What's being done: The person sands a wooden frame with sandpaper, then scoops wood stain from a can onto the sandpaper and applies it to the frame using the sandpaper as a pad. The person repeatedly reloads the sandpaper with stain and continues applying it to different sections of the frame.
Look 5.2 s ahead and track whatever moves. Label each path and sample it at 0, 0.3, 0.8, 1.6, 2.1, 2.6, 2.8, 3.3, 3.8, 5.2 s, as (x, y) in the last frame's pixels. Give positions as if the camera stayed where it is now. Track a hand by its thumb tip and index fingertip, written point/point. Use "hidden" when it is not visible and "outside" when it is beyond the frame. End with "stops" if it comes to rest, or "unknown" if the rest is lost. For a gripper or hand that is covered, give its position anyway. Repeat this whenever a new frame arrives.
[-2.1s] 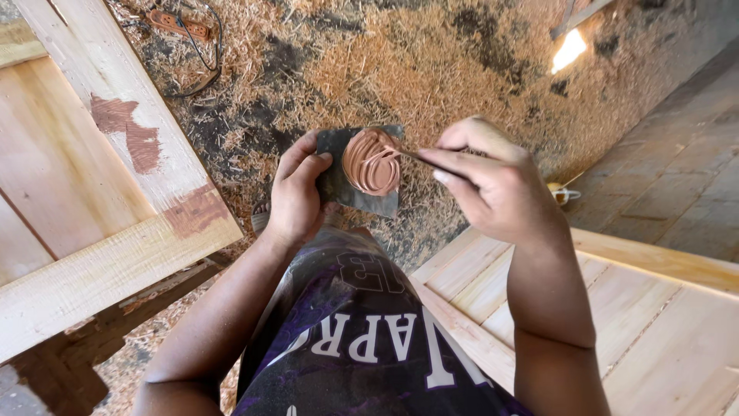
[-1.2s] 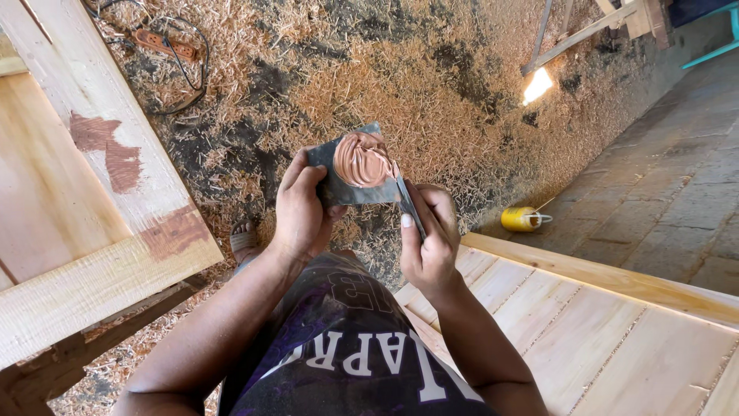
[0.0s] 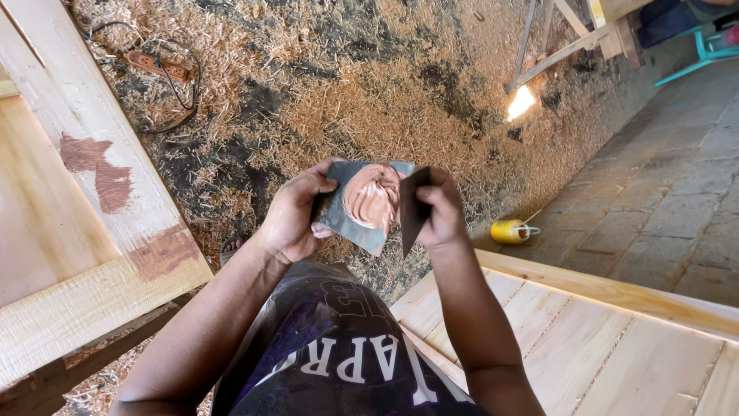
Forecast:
wide metal putty scraper plate: (360, 203) (340, 190) (354, 234) (362, 188) (385, 178) (373, 193) (374, 212) (348, 163) (389, 193) (368, 219)
small dark metal putty scraper: (413, 208) (427, 206) (406, 190) (440, 199) (432, 225) (475, 199) (456, 195) (403, 227) (456, 223) (419, 201)
left hand: (328, 180)/(353, 167) (310, 171)/(328, 160) (341, 190)/(354, 183) (332, 161)/(349, 154) (354, 168)/(365, 163) (347, 169)/(362, 166) (355, 187)/(368, 177) (329, 146)/(341, 148) (363, 172)/(373, 170) (362, 182)/(371, 186)
right hand: (423, 189)/(415, 179) (434, 190)/(435, 187) (402, 178)/(410, 177) (451, 191)/(461, 195) (422, 224)/(435, 205) (487, 182)/(483, 179) (461, 176)/(464, 180) (405, 212)/(406, 213) (448, 218)/(455, 205) (420, 194)/(420, 191)

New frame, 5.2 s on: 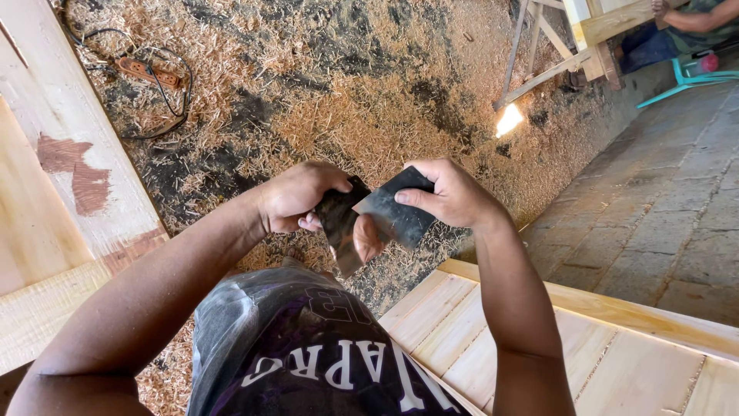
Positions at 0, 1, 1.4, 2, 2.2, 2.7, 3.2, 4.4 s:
wide metal putty scraper plate: (348, 224) (396, 203) (369, 178) (371, 245) (361, 244) (359, 215) (412, 197) (383, 175)
small dark metal putty scraper: (398, 207) (436, 245) (416, 231) (416, 207) (399, 221) (440, 217) (461, 239) (424, 213)
left hand: (342, 187)/(352, 191) (366, 186)/(380, 188) (341, 171)/(350, 172) (369, 206)/(376, 217) (357, 208)/(352, 217) (343, 187)/(349, 197) (380, 180)/(388, 182) (356, 174)/(367, 153)
right hand: (400, 200)/(400, 197) (424, 243)/(439, 221) (412, 232)/(415, 223) (416, 200)/(416, 196) (395, 215)/(393, 210) (442, 206)/(440, 201) (449, 237)/(457, 222) (424, 225)/(428, 214)

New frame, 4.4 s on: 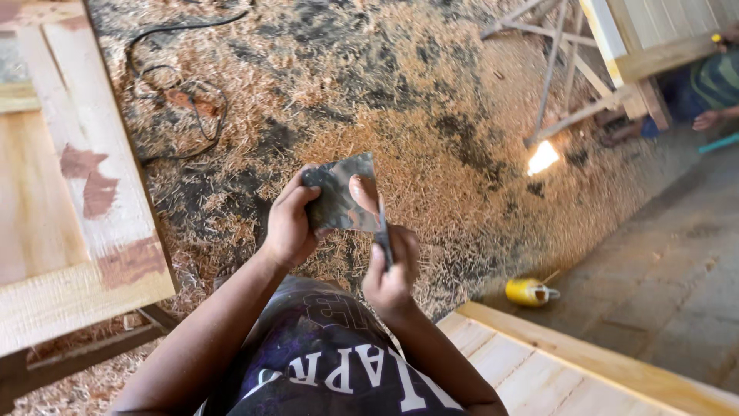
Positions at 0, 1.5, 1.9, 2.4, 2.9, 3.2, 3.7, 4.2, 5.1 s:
wide metal putty scraper plate: (343, 193) (51, 104) outside outside (15, 114) (16, 113) (13, 93) outside outside
small dark metal putty scraper: (385, 236) (41, 76) (49, 14) (62, 67) (54, 43) (47, 24) (65, 26) outside outside
left hand: (313, 189)/(327, 169) (31, 114)/(37, 104) outside outside (5, 136)/outside (8, 134)/outside (7, 111)/outside outside outside
right hand: (384, 249)/(387, 237) (65, 53)/(25, 75) outside/(41, 13) (58, 57)/(63, 70) (61, 40)/(49, 50) (57, 26)/(50, 34) (65, 11)/(62, 23) outside outside

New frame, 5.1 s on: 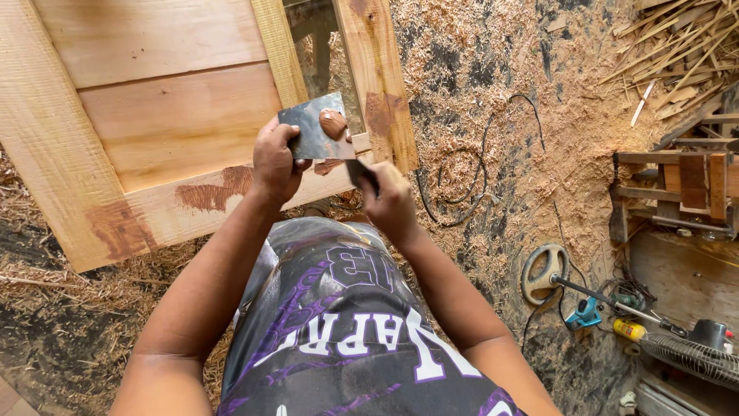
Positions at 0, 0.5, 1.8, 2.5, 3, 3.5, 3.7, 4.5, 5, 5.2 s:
wide metal putty scraper plate: (316, 128) (308, 147) (279, 175) (253, 188) (251, 191) (258, 192) (259, 192) (283, 187) (282, 189) (305, 216)
small dark metal putty scraper: (361, 176) (343, 163) (359, 172) (318, 176) (352, 176) (319, 178) (354, 159) (334, 162) (348, 157) (340, 156)
left hand: (294, 125)/(300, 119) (286, 131)/(295, 129) (259, 170)/(268, 161) (229, 185)/(236, 179) (228, 191)/(238, 181) (235, 190)/(242, 184) (238, 189)/(246, 183) (262, 185)/(272, 179) (261, 191)/(264, 180) (288, 231)/(290, 217)
right hand: (364, 173)/(370, 176) (360, 166)/(347, 161) (370, 174)/(358, 167) (324, 174)/(320, 173) (364, 180)/(355, 174) (327, 183)/(318, 174) (360, 162)/(351, 155) (340, 174)/(333, 164) (349, 159)/(344, 156) (342, 159)/(340, 158)

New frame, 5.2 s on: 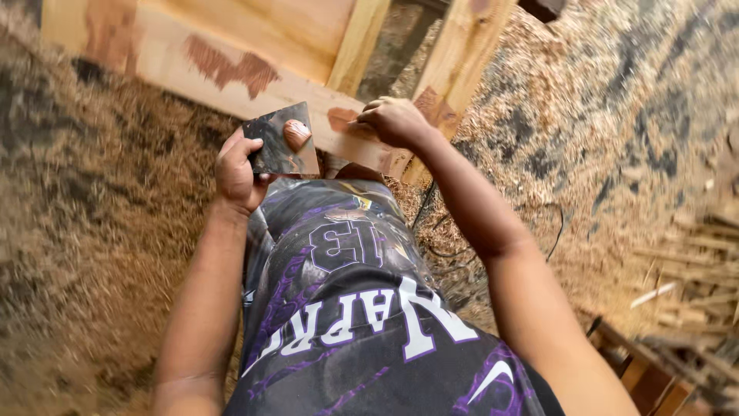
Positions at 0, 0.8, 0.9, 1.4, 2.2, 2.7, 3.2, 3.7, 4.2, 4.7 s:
wide metal putty scraper plate: (281, 141) (353, 261) (368, 281) (397, 302) (424, 249) (431, 247) (401, 235) (373, 228) (385, 224) (415, 210)
small dark metal putty scraper: (359, 121) (375, 150) (385, 158) (405, 158) (361, 127) (419, 155) (452, 122) (463, 142) (441, 157) (441, 219)
left hand: (254, 142)/(265, 131) (338, 276)/(336, 270) (353, 295)/(351, 287) (392, 320)/(390, 313) (415, 265)/(412, 258) (424, 265)/(418, 253) (391, 251)/(386, 240) (362, 246)/(358, 231) (377, 239)/(375, 227) (403, 217)/(408, 211)
right hand: (359, 125)/(358, 125) (385, 138)/(372, 148) (395, 147)/(381, 159) (420, 154)/(408, 158) (369, 118)/(357, 130) (430, 151)/(411, 158) (452, 117)/(444, 116) (467, 142)/(462, 135) (447, 155)/(437, 149) (453, 209)/(436, 220)

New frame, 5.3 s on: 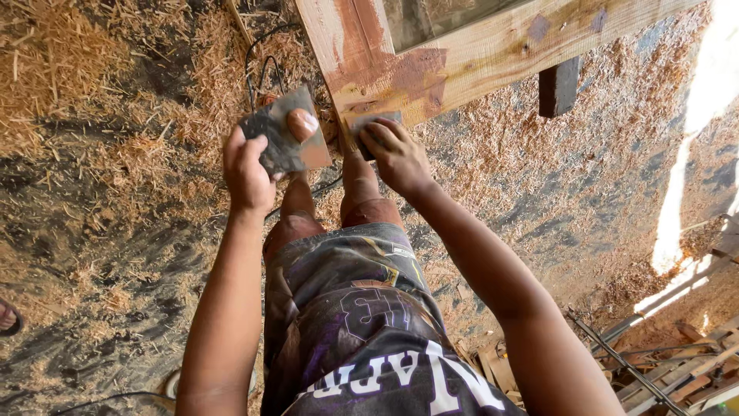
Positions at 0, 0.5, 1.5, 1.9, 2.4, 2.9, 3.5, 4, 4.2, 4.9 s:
wide metal putty scraper plate: (285, 133) (280, 158) (290, 137) (289, 152) (283, 155) (279, 158) (274, 160) (287, 156) (283, 155) (285, 116)
small dark metal putty scraper: (374, 133) (345, 137) (369, 117) (372, 96) (362, 136) (340, 118) (413, 95) (385, 92) (398, 67) (375, 40)
left hand: (261, 135)/(271, 123) (258, 160)/(268, 147) (266, 140)/(275, 129) (264, 155)/(273, 145) (259, 158)/(268, 148) (255, 164)/(261, 151) (248, 164)/(256, 152) (263, 162)/(270, 147) (259, 160)/(265, 149) (262, 128)/(267, 113)
right hand: (373, 137)/(361, 129) (363, 140)/(347, 130) (373, 125)/(358, 112) (383, 105)/(375, 91) (368, 146)/(351, 128) (347, 142)/(342, 113) (422, 101)/(413, 94) (399, 88)/(381, 86) (417, 77)/(395, 67) (383, 50)/(377, 35)

